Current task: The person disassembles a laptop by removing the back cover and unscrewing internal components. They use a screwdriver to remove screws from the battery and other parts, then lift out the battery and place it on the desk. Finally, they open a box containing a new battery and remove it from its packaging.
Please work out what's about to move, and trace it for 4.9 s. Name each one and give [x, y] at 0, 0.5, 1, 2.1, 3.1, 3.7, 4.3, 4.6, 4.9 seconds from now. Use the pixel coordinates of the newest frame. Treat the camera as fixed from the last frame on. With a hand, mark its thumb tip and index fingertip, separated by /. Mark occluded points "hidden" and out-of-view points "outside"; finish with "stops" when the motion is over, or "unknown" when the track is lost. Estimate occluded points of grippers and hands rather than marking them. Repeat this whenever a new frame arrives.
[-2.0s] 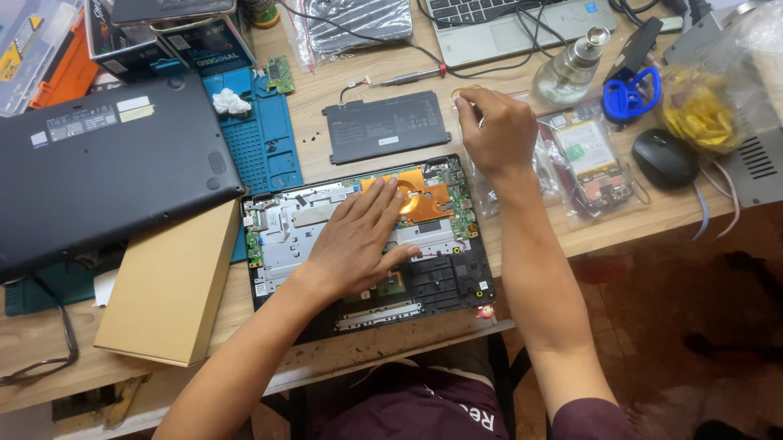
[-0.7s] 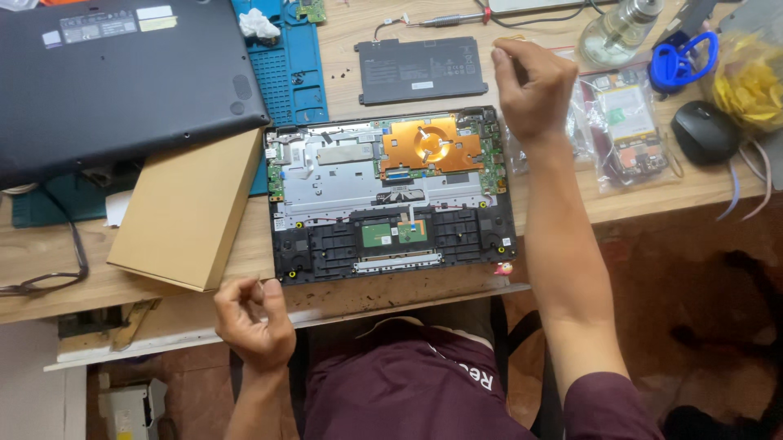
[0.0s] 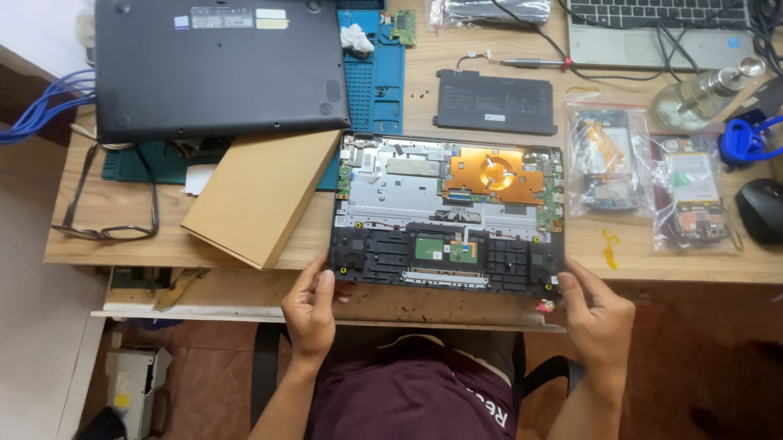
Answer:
strip of yellow tape: [609, 248] [609, 248] [609, 248] [609, 248] [609, 248] [613, 247] [626, 220] [622, 219] [639, 217]
left hand: [329, 279]/[325, 256] [337, 282]/[333, 259] [332, 278]/[327, 259] [327, 289]/[326, 273] [362, 299]/[362, 296] [362, 298]/[361, 296] [361, 305]/[365, 298] stops
right hand: [570, 283]/[574, 266] [574, 275]/[582, 261] [576, 278]/[581, 265] [602, 274]/[603, 266] [665, 222]/[641, 218] [619, 243]/[632, 231] [659, 208]/[659, 215] [651, 212]/[660, 224] [648, 217]/[661, 208]

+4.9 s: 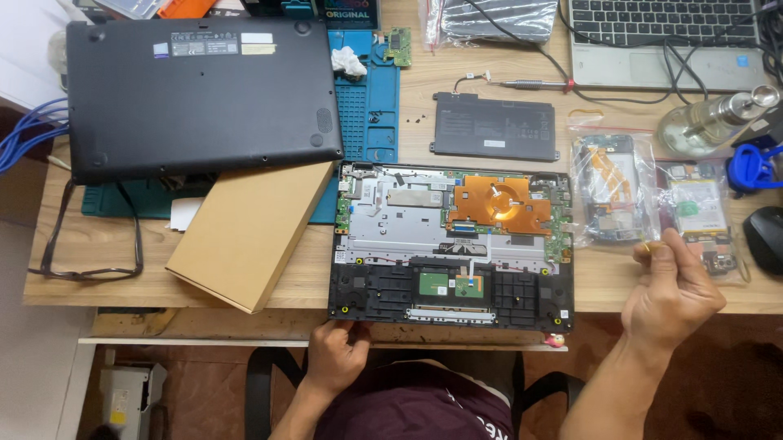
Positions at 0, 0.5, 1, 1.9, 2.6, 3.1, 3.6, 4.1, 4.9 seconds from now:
white pull-out desk tray: [306, 326] [306, 326] [306, 326] [306, 326] [306, 326] [306, 326] [308, 335] [316, 344] [320, 344]
left hand: [361, 335]/[364, 334] [358, 339]/[360, 338] [360, 338]/[364, 330] [363, 336]/[361, 339] [364, 334]/[363, 337] [365, 335]/[367, 332] [361, 345]/[365, 336] [365, 353]/[368, 350] [371, 356]/[373, 352]
right hand: [656, 250]/[669, 240] [662, 248]/[662, 248] [651, 246]/[654, 242] [674, 249]/[666, 263] [670, 251]/[667, 253] [687, 262]/[672, 273] [673, 259]/[651, 262] [680, 271]/[673, 279] [673, 261]/[656, 269]

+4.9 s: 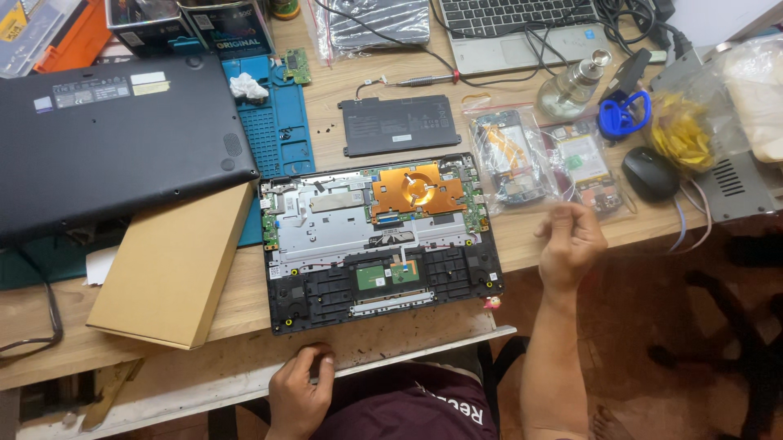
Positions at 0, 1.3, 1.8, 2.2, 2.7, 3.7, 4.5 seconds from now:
white pull-out desk tray: [269, 365] [286, 368] stops
left hand: [328, 366]/[329, 361] [318, 387]/[318, 384] [160, 251]/[145, 243] [145, 249]/[139, 239] [123, 251]/[119, 240] [142, 238]/[147, 227] [167, 228]/[175, 219]
right hand: [562, 210]/[553, 219] [404, 387]/[380, 374] outside outside/[280, 435] outside/[262, 431] [257, 428]/[236, 426] outside/[228, 429]

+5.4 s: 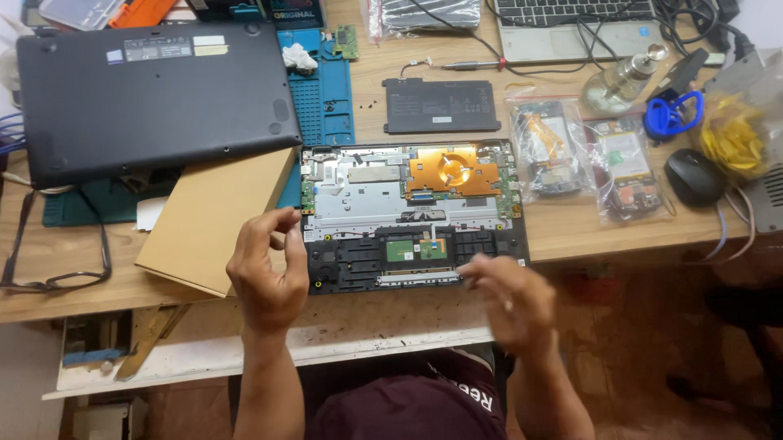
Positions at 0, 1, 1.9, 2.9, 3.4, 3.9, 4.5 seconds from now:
opened laptop with exposed internals: [414, 216] [411, 210] [401, 230] stops
brown cardboard box: [217, 220] [217, 220] [217, 220] [203, 228] [167, 271] [276, 281] [340, 247]
left hand: [294, 238]/[295, 218] [282, 247]/[295, 214] [286, 282]/[277, 260] [226, 302]/[161, 232] [168, 376]/[108, 291] [256, 420]/[193, 313] [290, 284]/[306, 247]
right hand: [482, 288]/[467, 277] [534, 211]/[533, 198] [531, 211]/[532, 201] [508, 252]/[510, 240] [530, 260]/[527, 254] [311, 402]/[343, 290] [396, 289]/[392, 206]

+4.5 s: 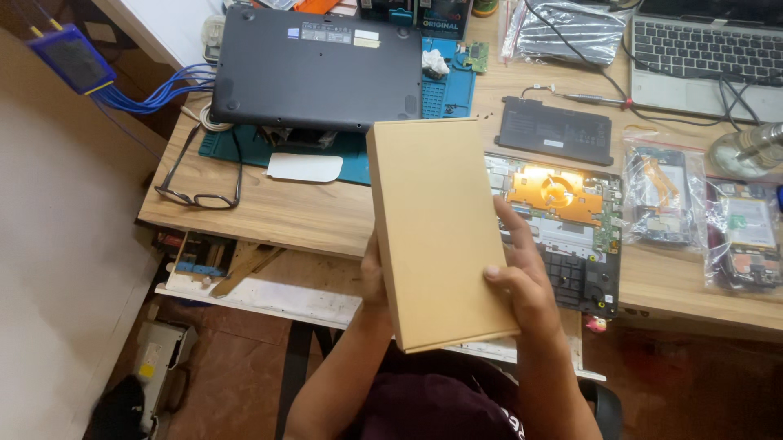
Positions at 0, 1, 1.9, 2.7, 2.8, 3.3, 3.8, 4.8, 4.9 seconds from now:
brown cardboard box: [442, 232] [437, 198] [442, 186] [409, 154] [407, 152] [401, 155] [395, 150] [288, 172] [245, 171]
black foam padding: hidden [424, 217] [431, 197] [402, 177] [400, 176] [388, 183] [381, 184] [288, 207] [245, 215]
silver anti-static bag: hidden hidden [425, 184] [429, 183] [429, 184] [432, 190] [438, 185] [566, 118] [570, 126]
flat black laptop battery: hidden hidden hidden hidden hidden hidden [438, 189] [555, 125] [561, 133]
left hand: [396, 250]/[413, 223] [385, 241]/[407, 207] [429, 230]/[434, 251] [419, 221]/[415, 188] [419, 219]/[415, 189] [433, 228]/[407, 198] [438, 228]/[409, 204] [305, 241]/[293, 226] [263, 248]/[248, 225]
right hand: [495, 279]/[507, 205] [555, 235]/[568, 215] [577, 133]/[579, 128] [535, 198]/[521, 183] [536, 200]/[511, 182] [472, 194]/[486, 157] [444, 185]/[472, 113] [682, 139]/[695, 182] [686, 150]/[678, 157]

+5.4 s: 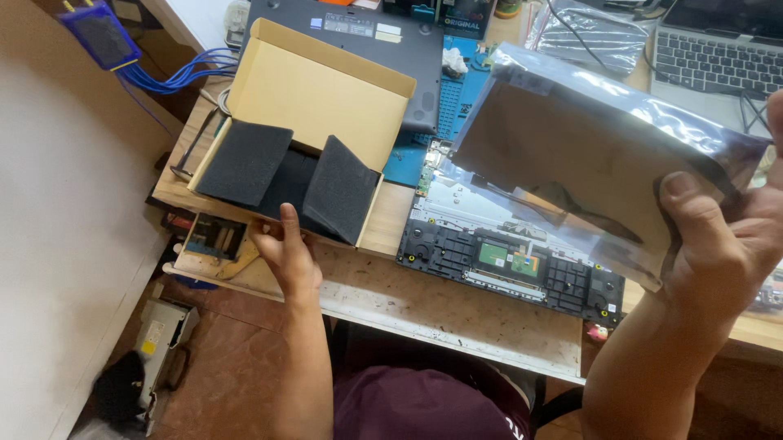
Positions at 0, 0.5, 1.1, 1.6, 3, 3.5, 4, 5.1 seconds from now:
black foam padding: [288, 183] [342, 194] stops
silver anti-static bag: [599, 159] [577, 185] [508, 204] [482, 198] [510, 199] [485, 182] [272, 151] [296, 168]
flat black laptop battery: [587, 165] [567, 186] [506, 203] [471, 188] [514, 199] [542, 222] [583, 209] [559, 192]
left hand: [281, 217]/[274, 230] [319, 264]/[254, 258] [466, 195]/[462, 174] [433, 184]/[420, 164] [456, 191]/[439, 188] [438, 189]/[394, 170] [241, 169]/[135, 164] [527, 271]/[513, 225]
right hand: [680, 191]/[776, 115] [644, 208]/[727, 141] [576, 235]/[577, 193] [614, 218]/[606, 225] [581, 247]/[600, 236] [610, 242]/[621, 226] [641, 262]/[653, 247] [585, 271]/[614, 256]

